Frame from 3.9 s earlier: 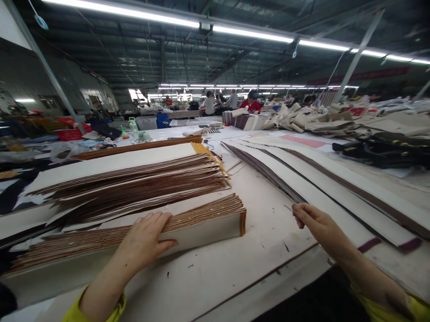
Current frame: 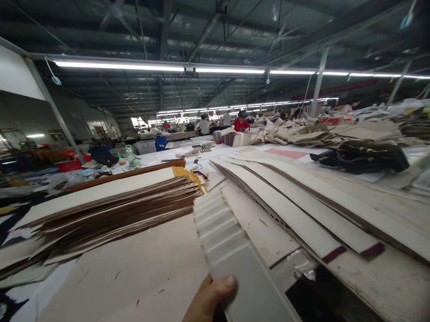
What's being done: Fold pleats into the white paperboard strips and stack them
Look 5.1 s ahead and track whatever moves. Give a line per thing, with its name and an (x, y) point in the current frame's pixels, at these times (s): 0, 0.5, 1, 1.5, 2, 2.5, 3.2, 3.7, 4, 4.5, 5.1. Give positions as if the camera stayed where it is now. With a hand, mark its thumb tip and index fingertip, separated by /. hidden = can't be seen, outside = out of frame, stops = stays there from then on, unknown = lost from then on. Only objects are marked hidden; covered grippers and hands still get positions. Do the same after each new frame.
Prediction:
bundle of white paperboard strips: (249, 277) (219, 292) (210, 249) (197, 260) (193, 260) (193, 257) (181, 260) stops
left hand: (230, 279)/(236, 263) (186, 274)/(182, 252) (136, 281)/(136, 275) (121, 310)/(131, 308) (128, 286)/(135, 272) (128, 285)/(138, 275) (89, 280)/(96, 270) (99, 284)/(106, 276) (98, 288)/(107, 279) (107, 304)/(117, 289) (103, 304)/(112, 282)

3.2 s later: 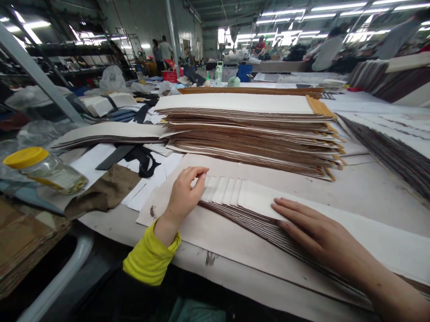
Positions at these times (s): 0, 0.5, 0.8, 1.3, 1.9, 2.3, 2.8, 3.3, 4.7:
left hand: (204, 176)/(209, 172) (210, 184)/(215, 181) (209, 187)/(214, 184) (215, 203)/(222, 197) (211, 201)/(218, 189) (218, 200)/(222, 186) (212, 194)/(217, 192) (215, 199)/(222, 197) (208, 207)/(213, 200)
right hand: (285, 225)/(271, 207) (285, 231)/(272, 209) (287, 229)/(273, 209) (296, 230)/(272, 212) (291, 229)/(266, 211) (286, 227)/(268, 209) (286, 225)/(262, 208) (303, 231)/(268, 212) (299, 234)/(272, 215)

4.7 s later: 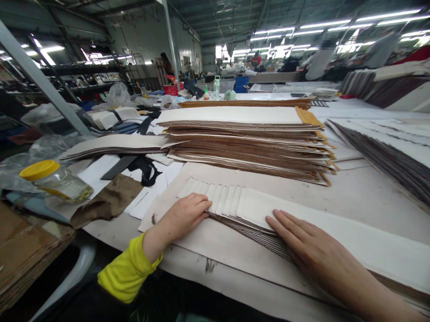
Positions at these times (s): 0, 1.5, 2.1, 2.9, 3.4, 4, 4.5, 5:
bundle of white paperboard strips: (319, 234) (260, 213) (270, 213) stops
left hand: (207, 214)/(212, 207) (181, 205)/(188, 200) (200, 203)/(207, 196) (194, 206)/(202, 200) (193, 212)/(204, 205) (192, 210)/(205, 203) (175, 195)/(181, 189) (170, 198)/(175, 192)
right hand: (295, 239)/(269, 221) (259, 229)/(248, 211) (257, 228)/(249, 208) (269, 224)/(246, 209) (286, 236)/(256, 218) (296, 245)/(266, 224) (288, 240)/(262, 222) (286, 241)/(264, 222)

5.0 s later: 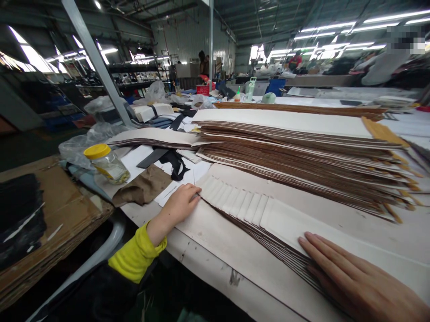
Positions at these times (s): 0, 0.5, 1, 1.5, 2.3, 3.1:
bundle of white paperboard strips: (312, 238) (310, 237) (313, 237) (324, 242) outside hidden
left hand: (198, 196)/(202, 191) (199, 189)/(199, 190) (207, 189)/(206, 190) (217, 185)/(211, 196) (312, 232)/(302, 225) (334, 208)/(346, 182)
right hand: (331, 276)/(304, 246) (330, 279)/(303, 248) (324, 279)/(304, 247) (323, 276)/(304, 244) (357, 281)/(337, 245) unknown

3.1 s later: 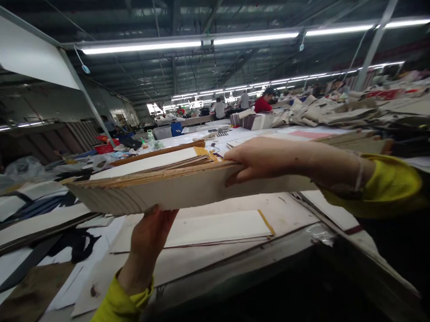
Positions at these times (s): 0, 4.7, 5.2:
bundle of white paperboard strips: (215, 179) (285, 128) hidden
thin set of yellow-tipped white strips: (202, 230) (202, 230) (218, 221)
left hand: (160, 206)/(154, 194) (258, 179)/(256, 174) (168, 224)/(168, 215)

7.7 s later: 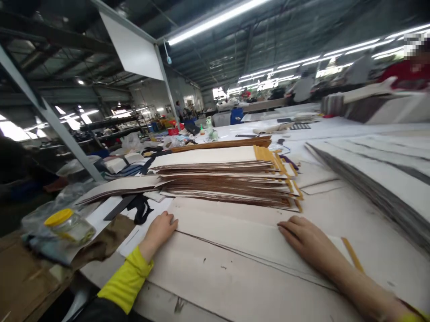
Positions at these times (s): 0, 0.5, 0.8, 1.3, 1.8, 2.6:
thin set of yellow-tipped white strips: (252, 240) (239, 241) (239, 241) (236, 239) stops
bundle of yellow-tipped white strips: (212, 158) (212, 158) (212, 158) (192, 159) (192, 155) (196, 183)
left hand: (176, 219)/(173, 223) (184, 213)/(185, 208) (224, 220)/(228, 217) (228, 227)/(231, 228) (225, 226)/(231, 223) (189, 187)/(192, 183)
right hand: (281, 230)/(276, 229) (277, 220)/(271, 209) (249, 176)/(247, 160) (224, 167)/(218, 154) (221, 155)/(217, 148) (207, 191)/(215, 168)

